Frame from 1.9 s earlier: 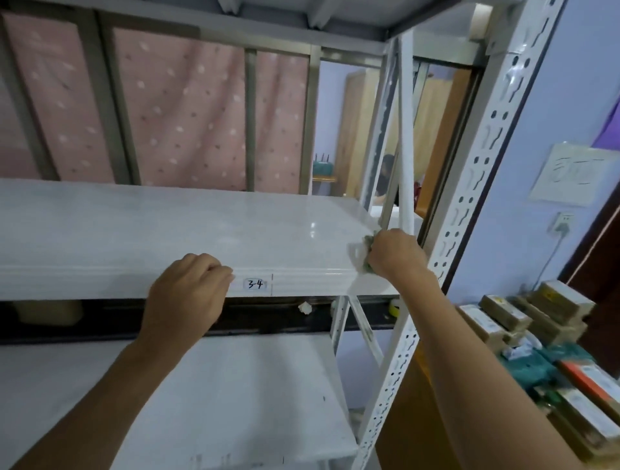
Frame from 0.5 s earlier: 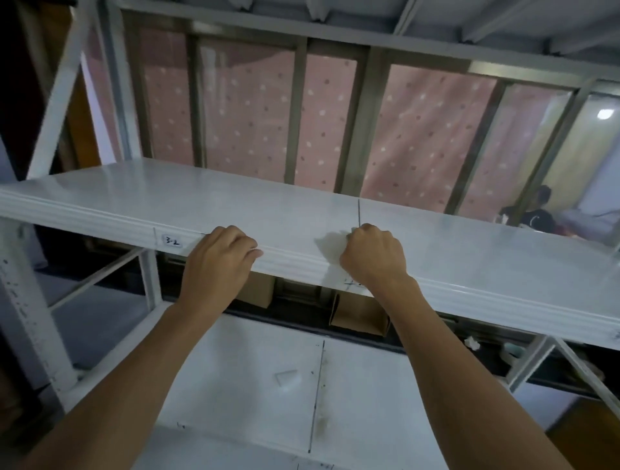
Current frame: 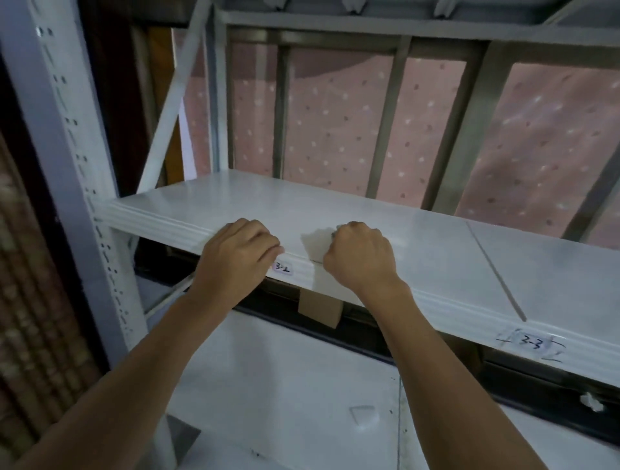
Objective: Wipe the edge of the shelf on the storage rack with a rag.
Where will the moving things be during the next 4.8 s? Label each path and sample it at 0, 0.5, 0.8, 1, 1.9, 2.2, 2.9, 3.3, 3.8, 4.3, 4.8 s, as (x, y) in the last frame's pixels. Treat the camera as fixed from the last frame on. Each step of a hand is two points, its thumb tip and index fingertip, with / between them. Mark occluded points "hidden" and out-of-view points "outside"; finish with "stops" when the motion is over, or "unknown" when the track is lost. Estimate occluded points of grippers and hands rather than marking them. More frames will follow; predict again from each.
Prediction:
green rag: hidden (251, 200) (214, 194) (179, 185) (140, 191) (220, 193) outside outside outside outside outside
left hand: (278, 240)/(273, 246) (176, 221)/(181, 225) (139, 213)/(140, 214) (112, 208)/(113, 207) (132, 223)/(116, 242) (206, 229)/(191, 246) outside outside outside outside outside
right hand: (344, 248)/(347, 257) (256, 221)/(250, 225) (211, 210)/(210, 215) (175, 200)/(176, 205) (139, 180)/(140, 184) (216, 178)/(218, 185) outside outside outside outside outside

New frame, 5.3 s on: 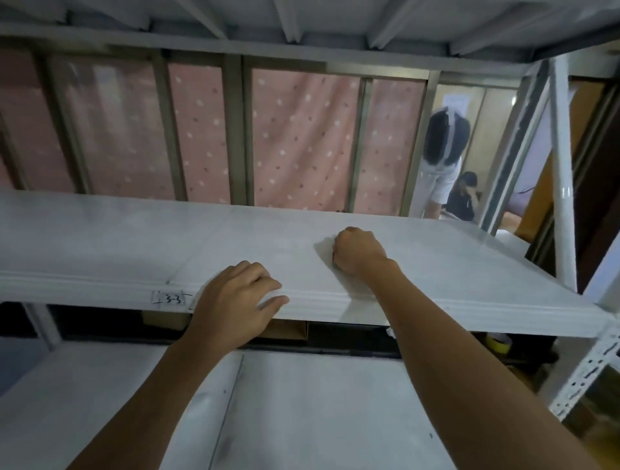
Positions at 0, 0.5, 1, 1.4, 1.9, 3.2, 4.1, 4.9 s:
green rag: hidden hidden hidden hidden hidden outside (355, 259) (489, 234)
left hand: (284, 294)/(274, 289) (97, 280)/(93, 282) outside outside outside outside (329, 291)/(327, 286) (452, 279)/(430, 278)
right hand: (343, 250)/(345, 249) (220, 238)/(227, 243) (114, 227)/(124, 232) (11, 217)/(30, 219) outside outside (365, 249)/(369, 275) (494, 229)/(497, 238)

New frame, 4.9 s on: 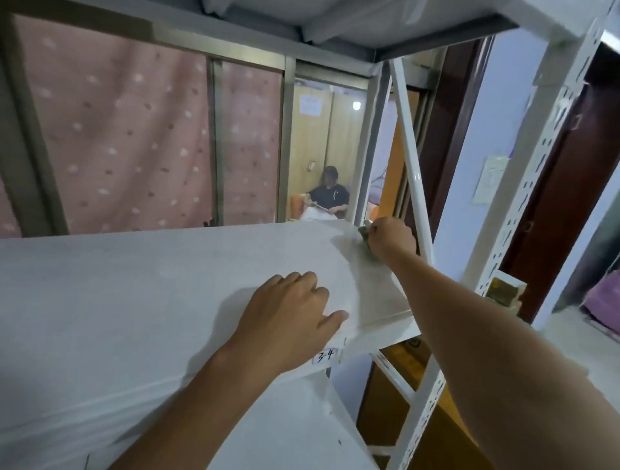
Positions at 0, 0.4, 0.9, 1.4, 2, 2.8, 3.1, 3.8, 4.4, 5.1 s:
green rag: (365, 234) (353, 233) (310, 236) (186, 249) outside outside outside hidden hidden hidden
left hand: (347, 305)/(321, 302) (337, 302)/(318, 285) (312, 306)/(296, 309) (55, 367)/(66, 374) unknown
right hand: (369, 228)/(372, 236) (361, 228)/(363, 229) (314, 229)/(316, 233) (185, 241)/(196, 238) outside outside outside unknown

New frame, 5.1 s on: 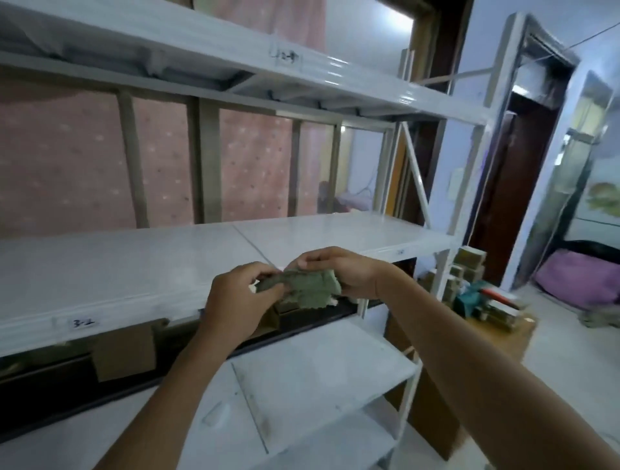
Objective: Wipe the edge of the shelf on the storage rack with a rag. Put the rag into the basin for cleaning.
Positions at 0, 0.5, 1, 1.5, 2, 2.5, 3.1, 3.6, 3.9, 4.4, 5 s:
green rag: (305, 288) (453, 280) (461, 241) (439, 226) (430, 229) (431, 229) (428, 230) (464, 212) (506, 242) (595, 301) (605, 400)
left hand: (284, 288)/(282, 279) (438, 267)/(436, 272) (451, 228)/(450, 236) (429, 218)/(425, 224) (421, 226)/(414, 224) (428, 228)/(418, 225) (418, 222)/(417, 226) (452, 198)/(457, 201) (501, 211)/(503, 215) (597, 272)/(593, 277) (590, 380)/(587, 384)
right hand: (298, 266)/(289, 275) (473, 283)/(460, 274) (476, 236)/(470, 237) (450, 217)/(447, 220) (446, 225)/(441, 223) (447, 225)/(441, 221) (447, 222)/(438, 219) (483, 192)/(478, 197) (516, 225)/(511, 228) (598, 298)/(596, 301) outside

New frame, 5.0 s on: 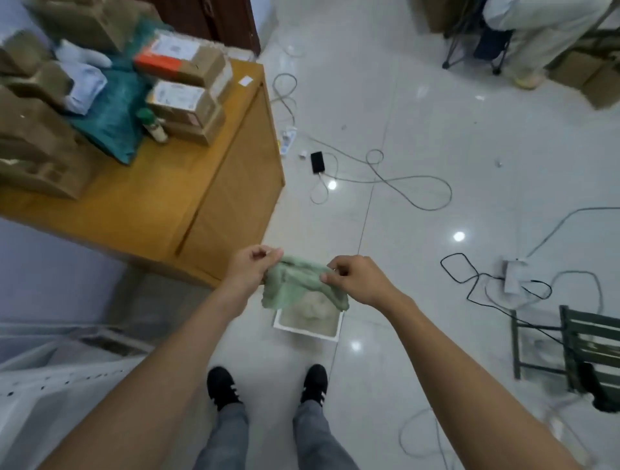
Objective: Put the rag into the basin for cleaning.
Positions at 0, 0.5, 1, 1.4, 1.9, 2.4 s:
green rag: (301, 285) (308, 309) (308, 301) (307, 297) (308, 298) (311, 301)
left hand: (282, 251)/(279, 260) (294, 302)/(293, 302) (296, 306)/(300, 304) (301, 312)/(303, 303) (306, 312)/(308, 299) (306, 314)/(308, 305)
right hand: (321, 275)/(328, 279) (321, 309)/(323, 309) (319, 308)/(317, 310) (316, 315)/(318, 311) (313, 310)/(316, 304) (313, 310)/(316, 306)

